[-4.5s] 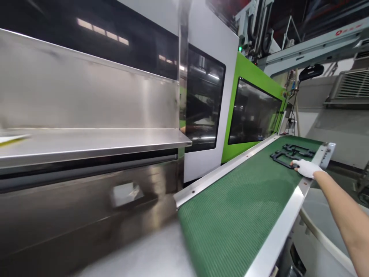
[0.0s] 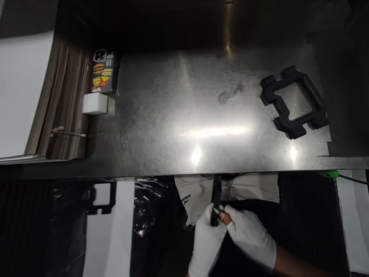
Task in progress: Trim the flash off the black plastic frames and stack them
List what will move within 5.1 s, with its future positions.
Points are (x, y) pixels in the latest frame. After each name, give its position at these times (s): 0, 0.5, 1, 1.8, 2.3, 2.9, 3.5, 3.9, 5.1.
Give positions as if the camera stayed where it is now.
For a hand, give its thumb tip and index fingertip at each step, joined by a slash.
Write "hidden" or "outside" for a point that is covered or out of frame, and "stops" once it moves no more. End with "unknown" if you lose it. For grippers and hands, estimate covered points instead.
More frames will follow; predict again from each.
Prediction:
black plastic frame: (216, 200) (205, 204) (189, 209) (201, 209) (201, 211) (202, 211) (202, 203) hidden (208, 208)
cream-handled trimming knife: (221, 213) (237, 198) (207, 200) (221, 222) (223, 220) (223, 218) (226, 210) (222, 209) (218, 224)
left hand: (228, 214)/(227, 214) (212, 221)/(214, 216) (172, 214)/(186, 219) (217, 220)/(212, 221) (217, 219)/(212, 223) (221, 216)/(213, 225) (222, 219)/(213, 213) unknown
right hand: (222, 213)/(220, 219) (224, 205)/(225, 199) (197, 204)/(198, 199) (223, 220)/(228, 228) (223, 218)/(227, 224) (224, 217)/(228, 225) (224, 213)/(223, 217) (221, 210)/(219, 213) (218, 222)/(222, 233)

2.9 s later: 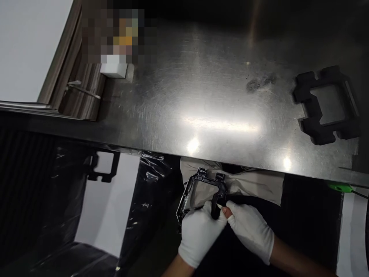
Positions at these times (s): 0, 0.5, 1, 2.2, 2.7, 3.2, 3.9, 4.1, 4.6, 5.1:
black plastic frame: (202, 198) (204, 190) hidden (211, 197) (211, 196) (206, 198) (196, 194) (198, 191) (200, 200) (182, 133)
cream-handled trimming knife: (223, 209) (227, 201) (223, 200) (218, 214) (220, 209) (230, 212) (228, 210) (225, 204) (239, 202) (261, 138)
left hand: (220, 207)/(211, 214) (221, 210)/(213, 202) unknown
right hand: (224, 208)/(225, 216) (225, 204)/(223, 208) (222, 201)/(219, 204) (219, 212)/(220, 222) (220, 208)/(223, 220) (220, 212)/(210, 205) (214, 212)/(218, 218) (210, 204)/(221, 212) (224, 205)/(229, 204) (260, 143)/(257, 146)

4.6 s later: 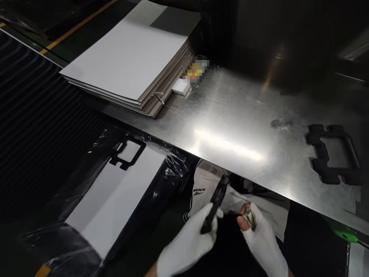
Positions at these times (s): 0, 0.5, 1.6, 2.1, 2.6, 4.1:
black plastic frame: (215, 205) (241, 143) (254, 137) (173, 176) hidden (216, 208)
cream-handled trimming knife: (249, 218) (279, 163) (273, 148) (284, 155) stops
white sponge block: (182, 87) (182, 87) (182, 87) (182, 87) (184, 109) (227, 197)
left hand: (213, 242)/(219, 224) (246, 153)/(243, 153) (248, 149)/(252, 152) (159, 192)/(184, 180) unknown
right hand: (237, 215)/(238, 218) (278, 166)/(273, 169) (274, 151)/(273, 147) (235, 136)/(229, 135) (183, 115)/(181, 111) (228, 207)/(221, 186)

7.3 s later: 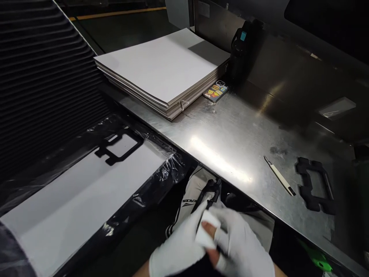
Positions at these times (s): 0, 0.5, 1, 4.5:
black plastic frame: (210, 202) (209, 201) (209, 200) (155, 166)
black plastic frame: (315, 185) (315, 185) (315, 185) (223, 221)
cream-handled trimming knife: (280, 177) (280, 177) (280, 177) (226, 232)
white sponge block: (208, 230) (204, 234) (200, 239) (197, 104)
right hand: (209, 245)/(205, 214) (208, 243)/(203, 215) (205, 246)/(200, 214) (223, 234)/(219, 244)

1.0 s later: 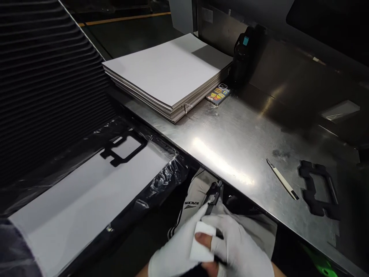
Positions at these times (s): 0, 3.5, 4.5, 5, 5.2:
black plastic frame: (211, 203) (155, 168) stops
black plastic frame: (319, 190) (230, 223) (237, 221) (225, 219) (221, 224)
cream-handled trimming knife: (283, 179) (227, 236) (232, 233) (241, 251) (229, 256)
white sponge block: (203, 242) (201, 108) stops
left hand: (207, 249)/(214, 203) (219, 252)/(223, 243) (231, 244)/(231, 244) (224, 258)/(218, 250) (220, 258)/(217, 256)
right hand: (207, 250)/(202, 218) (225, 238)/(221, 248) (228, 234)/(220, 249) (239, 258)/outside (226, 260)/outside

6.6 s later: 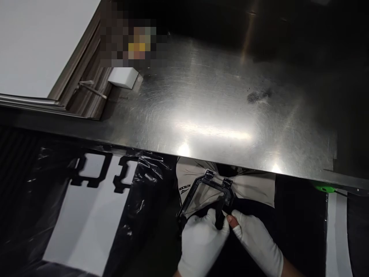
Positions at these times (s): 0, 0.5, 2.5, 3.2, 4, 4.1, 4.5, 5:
black plastic frame: (206, 200) (218, 201) (191, 201) (244, 130) (234, 128) (238, 130) (235, 132) (233, 148)
cream-handled trimming knife: (227, 215) (224, 218) (287, 168) (238, 152) (234, 155) (233, 156) (240, 144) (282, 140)
left hand: (221, 215)/(214, 224) (230, 238)/(226, 228) (185, 204)/(185, 221) (243, 154)/(233, 167) (229, 142)/(229, 163) (234, 144)/(230, 167) (231, 146)/(227, 164) (182, 156)/(205, 184)
right hand: (228, 214)/(229, 230) (224, 218)/(229, 230) (281, 174)/(273, 172) (240, 156)/(239, 155) (240, 157)/(240, 160) (238, 159)/(238, 162) (250, 150)/(244, 152) (261, 137)/(247, 121)

